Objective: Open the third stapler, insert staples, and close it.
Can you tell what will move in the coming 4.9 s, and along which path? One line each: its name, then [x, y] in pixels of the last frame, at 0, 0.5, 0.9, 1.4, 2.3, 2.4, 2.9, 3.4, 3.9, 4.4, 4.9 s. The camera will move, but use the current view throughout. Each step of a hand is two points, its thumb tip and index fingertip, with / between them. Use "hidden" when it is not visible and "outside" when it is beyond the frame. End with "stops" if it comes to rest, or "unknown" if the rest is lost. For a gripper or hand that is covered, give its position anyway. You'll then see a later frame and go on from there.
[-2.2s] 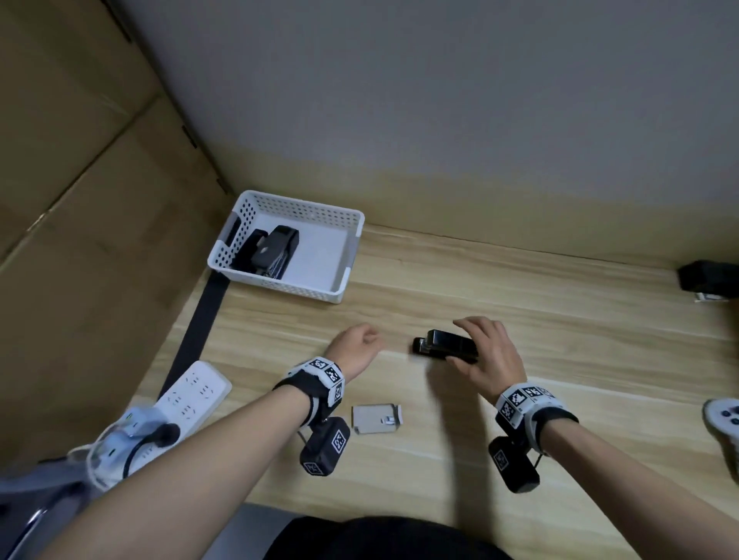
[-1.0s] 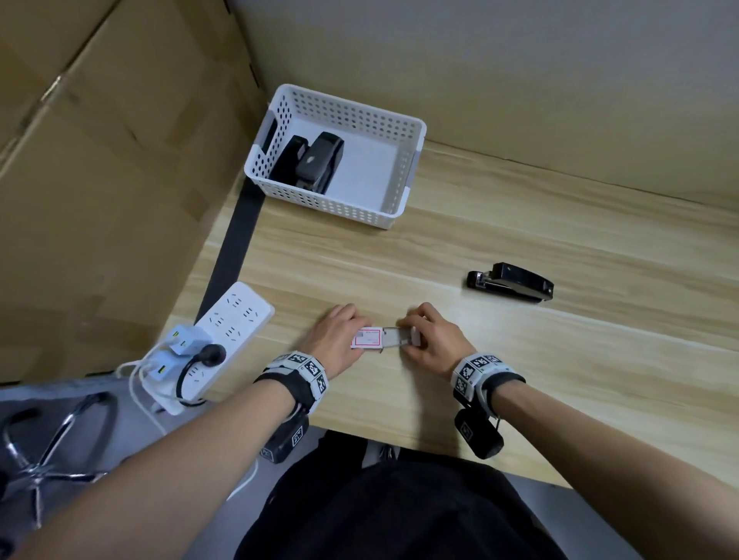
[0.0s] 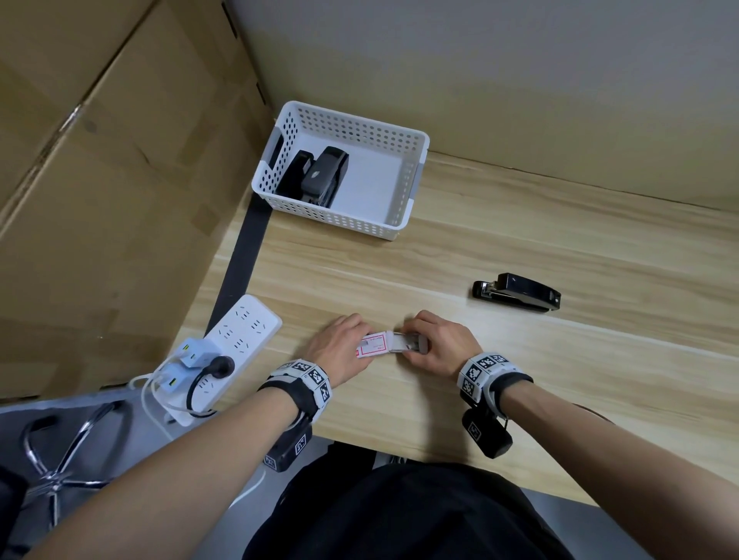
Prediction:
slim black stapler: [518, 292] [518, 292] [518, 292] [518, 292] [518, 292] [518, 292] [518, 292] [518, 292] [495, 288] [497, 290] [455, 305]
red and white staple box: [372, 345] [377, 346] [387, 336] [413, 317] [452, 293] [451, 289] [446, 278] [458, 278] [459, 280] [430, 301] [395, 320]
gray inner tray of staple box: [405, 342] [409, 344] [420, 338] [450, 320] [479, 298] [480, 294] [474, 280] hidden hidden hidden hidden
left hand: [376, 353]/[375, 335] [376, 353]/[379, 337] [381, 341]/[390, 329] [414, 331]/[418, 315] [451, 303]/[457, 291] [450, 299]/[457, 286] [446, 290]/[452, 269] [456, 290]/[463, 267] [453, 290]/[455, 275] [429, 307]/[419, 291] [401, 326]/[392, 301]
right hand: [404, 354]/[401, 332] [409, 354]/[402, 332] [419, 350]/[413, 328] [447, 330]/[443, 312] [474, 318]/[479, 285] [473, 317]/[484, 278] [475, 297]/[477, 277] [473, 299]/[472, 278] [504, 303]/[503, 261] [538, 307]/[521, 279] [498, 308]/[465, 293]

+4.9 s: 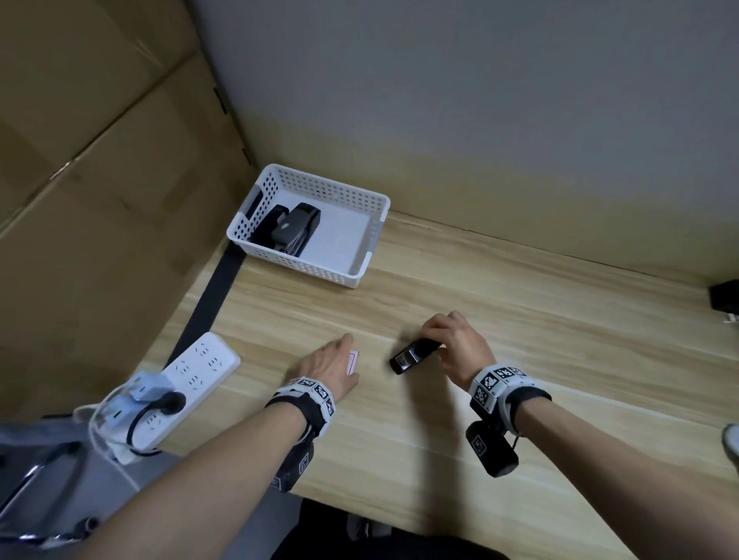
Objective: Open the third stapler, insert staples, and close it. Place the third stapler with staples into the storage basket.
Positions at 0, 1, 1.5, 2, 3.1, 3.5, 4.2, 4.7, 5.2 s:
slim black stapler: [417, 353] [427, 346] [425, 318] [323, 216] [327, 232] stops
red and white staple box: [350, 363] hidden hidden [338, 359] [346, 298] [333, 283] [337, 258] stops
left hand: [354, 369]/[348, 344] [420, 350]/[408, 333] [418, 325]/[406, 317] [322, 217]/[309, 222] [325, 234]/[310, 238] [293, 247]/[300, 247] [306, 262]/[297, 256] [311, 267]/[306, 253] [313, 245]/[323, 245]
right hand: [446, 356]/[416, 339] [462, 355]/[453, 319] [484, 366]/[473, 333] [400, 322]/[390, 308] [358, 307]/[356, 290] [345, 292]/[348, 275] [341, 276]/[358, 259] [350, 276]/[363, 253] [368, 270]/[370, 262]

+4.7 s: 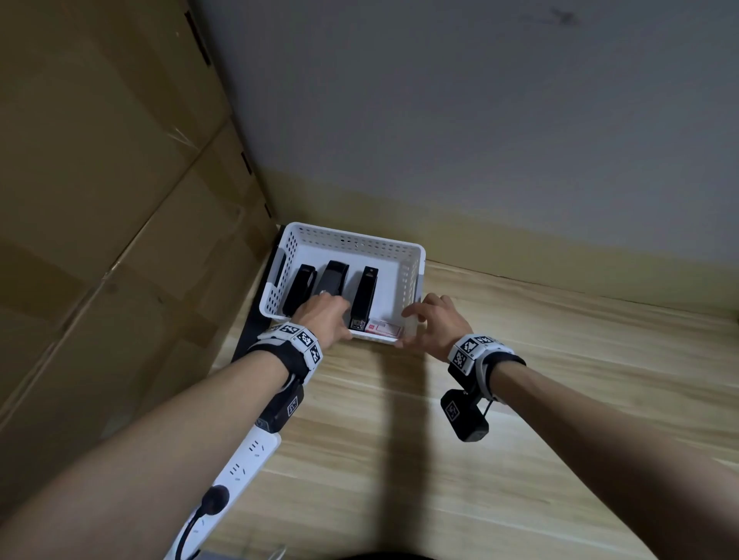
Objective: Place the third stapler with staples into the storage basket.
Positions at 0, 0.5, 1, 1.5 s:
left hand: [351, 333]/[342, 316] [357, 318]/[366, 315] [389, 347]/[403, 333] [392, 345]/[401, 334]
right hand: [396, 345]/[404, 314] [416, 338]/[415, 326] [475, 366]/[465, 355] [476, 368]/[463, 359]

